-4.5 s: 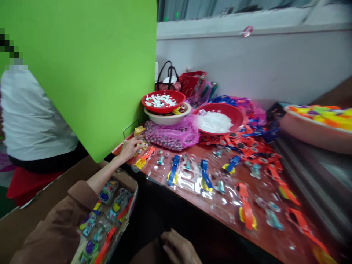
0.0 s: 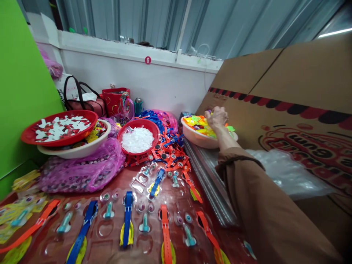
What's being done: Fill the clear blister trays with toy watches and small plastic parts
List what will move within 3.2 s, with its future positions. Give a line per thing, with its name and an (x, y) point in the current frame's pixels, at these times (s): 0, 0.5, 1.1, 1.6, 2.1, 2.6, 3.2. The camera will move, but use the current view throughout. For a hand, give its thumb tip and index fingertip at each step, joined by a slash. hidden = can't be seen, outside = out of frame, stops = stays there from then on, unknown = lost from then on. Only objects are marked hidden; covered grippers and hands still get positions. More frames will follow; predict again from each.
handful of yellow, orange and purple plastic toy parts: hidden (206, 104) (153, 183) (153, 224) outside outside outside
right hand: (206, 110)/(209, 111) (212, 92)/(208, 102) (150, 178)/(154, 170) (177, 225)/(173, 216) outside outside outside

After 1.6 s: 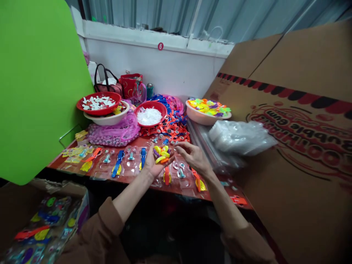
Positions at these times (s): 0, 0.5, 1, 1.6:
handful of yellow, orange and purple plastic toy parts: (162, 155) (169, 211) (171, 219) (172, 215)
left hand: (154, 144)/(164, 145) (162, 190)/(173, 193) (166, 197)/(177, 202) (167, 195)/(178, 200)
right hand: (175, 148)/(173, 148) (182, 205)/(181, 207) (183, 221)/(177, 213) (184, 213)/(180, 207)

